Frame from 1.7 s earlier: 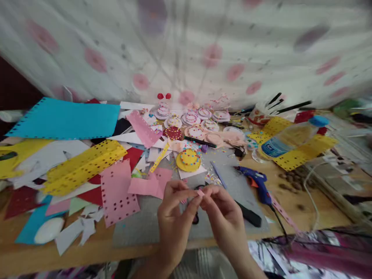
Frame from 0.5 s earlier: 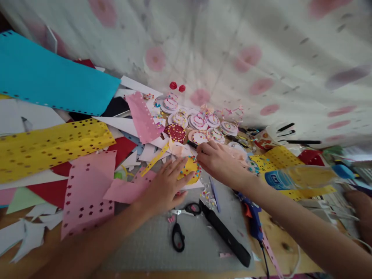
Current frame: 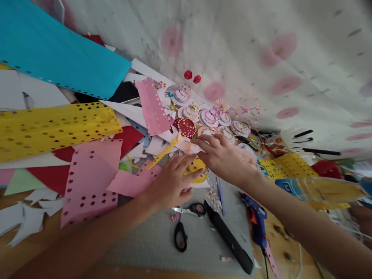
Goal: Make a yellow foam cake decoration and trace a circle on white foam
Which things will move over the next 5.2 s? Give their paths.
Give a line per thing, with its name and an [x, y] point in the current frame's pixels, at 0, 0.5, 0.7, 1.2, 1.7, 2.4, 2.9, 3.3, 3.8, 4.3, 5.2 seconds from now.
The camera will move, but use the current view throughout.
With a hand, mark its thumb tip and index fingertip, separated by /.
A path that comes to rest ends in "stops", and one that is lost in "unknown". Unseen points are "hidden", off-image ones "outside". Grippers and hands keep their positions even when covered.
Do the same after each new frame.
yellow foam cake decoration: [196, 169] [196, 170] [195, 170] [195, 169] [195, 169] [195, 169] [191, 169] [193, 170] [191, 166] [190, 172] [188, 188]
left hand: [190, 187]/[205, 171] [189, 185]/[204, 171] [189, 185]/[205, 171] [189, 185]/[205, 169] [189, 185]/[205, 169] [188, 185]/[205, 168] [182, 177]/[187, 152] [181, 177]/[187, 153] [158, 208]/[171, 185] [148, 189]/[158, 176] [182, 190]/[179, 168]
right hand: [201, 156]/[199, 159] [198, 157]/[197, 158] [196, 158]/[195, 158] [197, 156]/[199, 156] [199, 159]/[198, 158] [201, 157]/[201, 157] [185, 180]/[206, 158] [191, 180]/[205, 160] [187, 181]/[198, 154] unknown

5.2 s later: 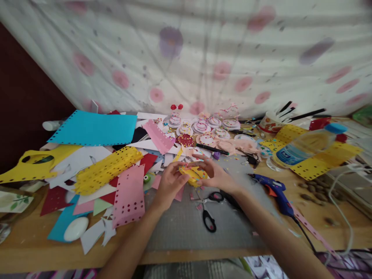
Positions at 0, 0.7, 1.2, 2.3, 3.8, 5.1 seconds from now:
left hand: [188, 174]/[185, 164] [191, 176]/[187, 163] [192, 175]/[187, 166] [194, 180]/[191, 166] [196, 182]/[192, 168] [196, 182]/[190, 170]
right hand: [197, 183]/[192, 156] [194, 176]/[188, 164] [197, 174]/[190, 167] [198, 176]/[192, 168] [200, 174]/[190, 168] [203, 171]/[197, 170]

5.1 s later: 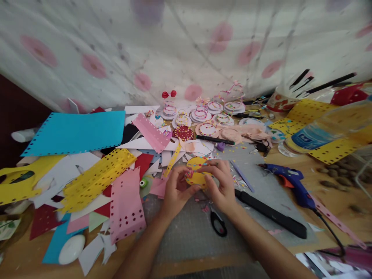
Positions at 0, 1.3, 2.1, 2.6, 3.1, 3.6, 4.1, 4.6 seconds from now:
yellow foam cake decoration: [198, 171] [211, 159] [209, 162] stops
pink sheet with flower-shaped holes: [127, 204] [127, 204] [127, 204] [130, 201] [86, 191] [91, 183] outside [84, 174]
yellow sheet with punched holes: [99, 179] [99, 179] [99, 179] [99, 179] [99, 179] [114, 172] outside [109, 152]
red foam sheet: [144, 163] [144, 163] [144, 163] [144, 163] [144, 163] [144, 163] [124, 195] [132, 179]
left hand: [199, 187]/[190, 172] [215, 176]/[208, 149] unknown
right hand: [207, 174]/[199, 172] [228, 227]/[221, 226] [189, 215]/[177, 214] [158, 206]/[145, 193] [146, 155]/[138, 154] [117, 161]/[112, 163] [138, 172]/[134, 177] [138, 141]/[137, 144]

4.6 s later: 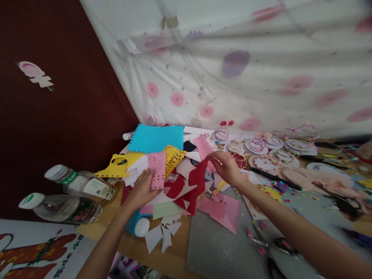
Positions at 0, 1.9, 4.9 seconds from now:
pink sheet with flower-shaped holes: [157, 170] [167, 185] [167, 185]
red foam sheet: [190, 186] [196, 199] [153, 139]
large blue foam sheet: [156, 138] [156, 138] [175, 132]
left hand: [160, 187]/[155, 169] [186, 200]/[179, 189] [180, 134]/[176, 130]
right hand: [210, 158]/[206, 160] [261, 242]/[248, 231] unknown

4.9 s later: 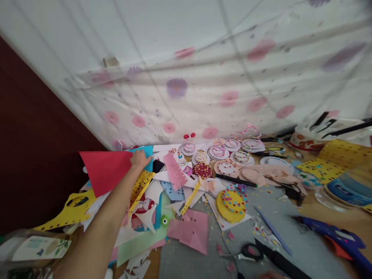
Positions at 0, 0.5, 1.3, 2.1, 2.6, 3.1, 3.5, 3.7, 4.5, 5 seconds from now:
large blue foam sheet: [145, 154] [134, 153] [143, 208] outside outside outside outside outside outside outside
left hand: [148, 157]/[144, 153] [134, 142]/[133, 142] unknown

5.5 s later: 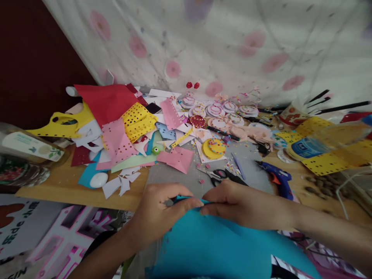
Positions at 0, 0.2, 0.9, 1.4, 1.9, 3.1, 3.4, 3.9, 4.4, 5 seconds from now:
large blue foam sheet: [215, 244] [210, 238] [206, 231] [189, 217] [170, 192] [152, 189] [151, 183] stops
black utility knife: [235, 177] [235, 177] [235, 177] [235, 177] [235, 177] [256, 203] [231, 230] [225, 227] [224, 223] [230, 216]
left hand: [198, 199]/[195, 204] [194, 189]/[187, 206] [192, 186]/[187, 197] [166, 178]/[159, 189] [145, 155]/[151, 143] [200, 216]/[197, 183] [197, 196]/[194, 172] [197, 194]/[194, 171] [199, 195]/[194, 170] [199, 194]/[189, 167]
right hand: [200, 211]/[226, 223] [198, 211]/[227, 215] [191, 202]/[218, 200] [213, 201]/[237, 206] [206, 187]/[212, 202] [253, 214]/[257, 204] [236, 243]/[232, 228] [230, 239]/[226, 225] [229, 234]/[226, 222] [233, 228]/[231, 216]

